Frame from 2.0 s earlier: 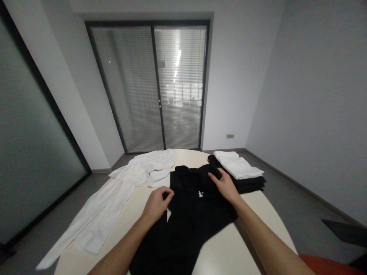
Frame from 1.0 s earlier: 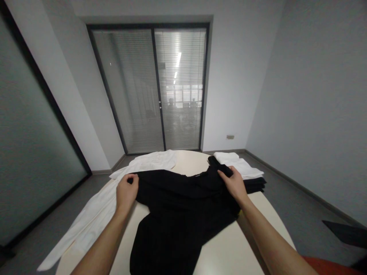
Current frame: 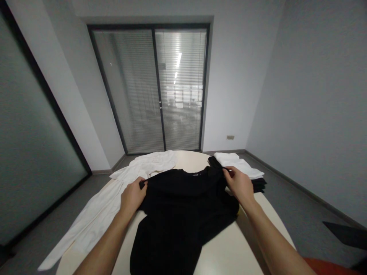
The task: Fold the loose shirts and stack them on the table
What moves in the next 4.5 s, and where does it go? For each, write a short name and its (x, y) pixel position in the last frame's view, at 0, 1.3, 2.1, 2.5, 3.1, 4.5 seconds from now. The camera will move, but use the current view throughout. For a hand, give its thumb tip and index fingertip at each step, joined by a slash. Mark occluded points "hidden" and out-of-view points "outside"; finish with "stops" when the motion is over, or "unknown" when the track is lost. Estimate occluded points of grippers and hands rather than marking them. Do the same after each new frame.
black printed T-shirt: (181, 212) (172, 206) (176, 197) (178, 189) (177, 185) (179, 206)
left hand: (146, 182)/(146, 182) (156, 194)/(152, 182) (154, 193)/(154, 182) (162, 211)/(162, 196) (170, 198)/(175, 197) (163, 211)/(161, 224)
right hand: (225, 170)/(225, 169) (197, 206)/(201, 197) (200, 207)/(197, 206) (226, 177)/(224, 172) (189, 210)/(183, 187) (195, 216)/(195, 222)

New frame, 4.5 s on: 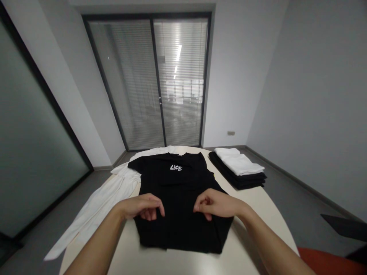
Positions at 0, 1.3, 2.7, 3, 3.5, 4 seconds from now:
black printed T-shirt: (179, 200) (183, 206) (182, 209) (183, 209) (184, 209) (185, 217)
left hand: (163, 205)/(162, 217) (172, 214)/(172, 208) (179, 267)/(182, 269) (190, 232)/(197, 214) (188, 231)/(193, 200) outside/(198, 231)
right hand: (195, 209)/(195, 215) (233, 186)/(229, 197) (214, 189)/(211, 180) (211, 191)/(209, 181) (199, 202)/(199, 181) (203, 229)/(205, 199)

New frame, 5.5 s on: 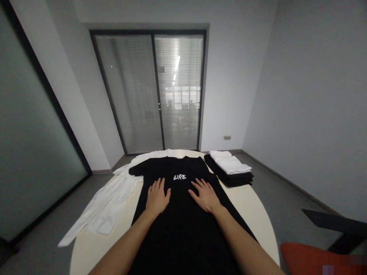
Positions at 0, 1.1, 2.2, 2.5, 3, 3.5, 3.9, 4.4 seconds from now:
black printed T-shirt: (182, 215) (181, 201) stops
left hand: (168, 189)/(163, 179) (180, 184)/(178, 176) stops
right hand: (189, 190)/(192, 182) (205, 160)/(206, 162) (194, 167)/(195, 168) (191, 173)/(194, 167) (208, 169)/(207, 168) (208, 166)/(206, 162) (192, 172)/(194, 166) (192, 172)/(193, 168)

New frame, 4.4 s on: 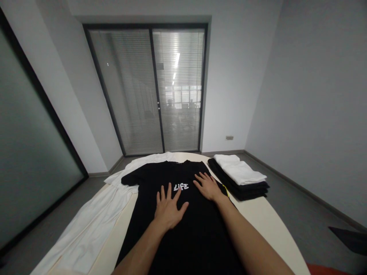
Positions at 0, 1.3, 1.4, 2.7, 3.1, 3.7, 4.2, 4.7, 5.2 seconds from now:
left hand: (186, 202)/(179, 188) (177, 201)/(169, 189) (181, 203)/(174, 190) (183, 208)/(174, 191) (193, 203)/(188, 189) (195, 207)/(190, 190) (195, 209)/(188, 190) (188, 200)/(186, 184) (183, 193)/(187, 187)
right hand: (194, 181)/(195, 175) (200, 179)/(200, 174) (200, 180)/(201, 175) (209, 178)/(210, 175) (212, 178)/(214, 175) (215, 174)/(212, 174) (214, 179)/(215, 172) (196, 195)/(195, 182) (191, 208)/(193, 207)

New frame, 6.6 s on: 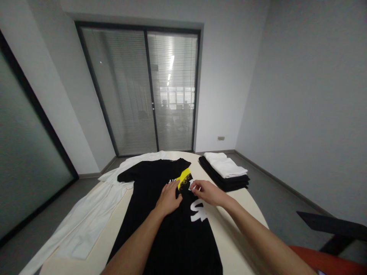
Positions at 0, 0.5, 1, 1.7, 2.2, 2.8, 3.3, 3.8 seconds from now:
black printed T-shirt: (167, 217) (167, 210) (166, 201) (166, 200) (166, 202) (165, 208) (165, 216) (166, 212)
left hand: (179, 195)/(180, 181) (189, 203)/(192, 193) (187, 204)/(189, 189) (187, 195)/(184, 183) (185, 194)/(182, 182) (213, 254)/(220, 248) unknown
right hand: (193, 191)/(191, 191) (192, 176)/(190, 174) (191, 163)/(190, 162) (184, 161)/(182, 160) (187, 160)/(185, 160) (190, 172)/(192, 174) (191, 173)/(193, 176) (188, 172)/(188, 170)

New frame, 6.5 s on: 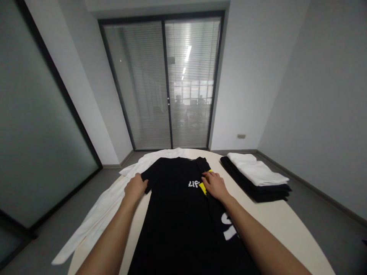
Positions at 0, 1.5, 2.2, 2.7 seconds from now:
left hand: (147, 180)/(142, 178) (164, 179)/(163, 167) (155, 189)/(157, 184) (153, 190)/(155, 188)
right hand: (203, 177)/(203, 176) (203, 178)/(203, 175) (203, 178)/(203, 175) (179, 170)/(178, 167)

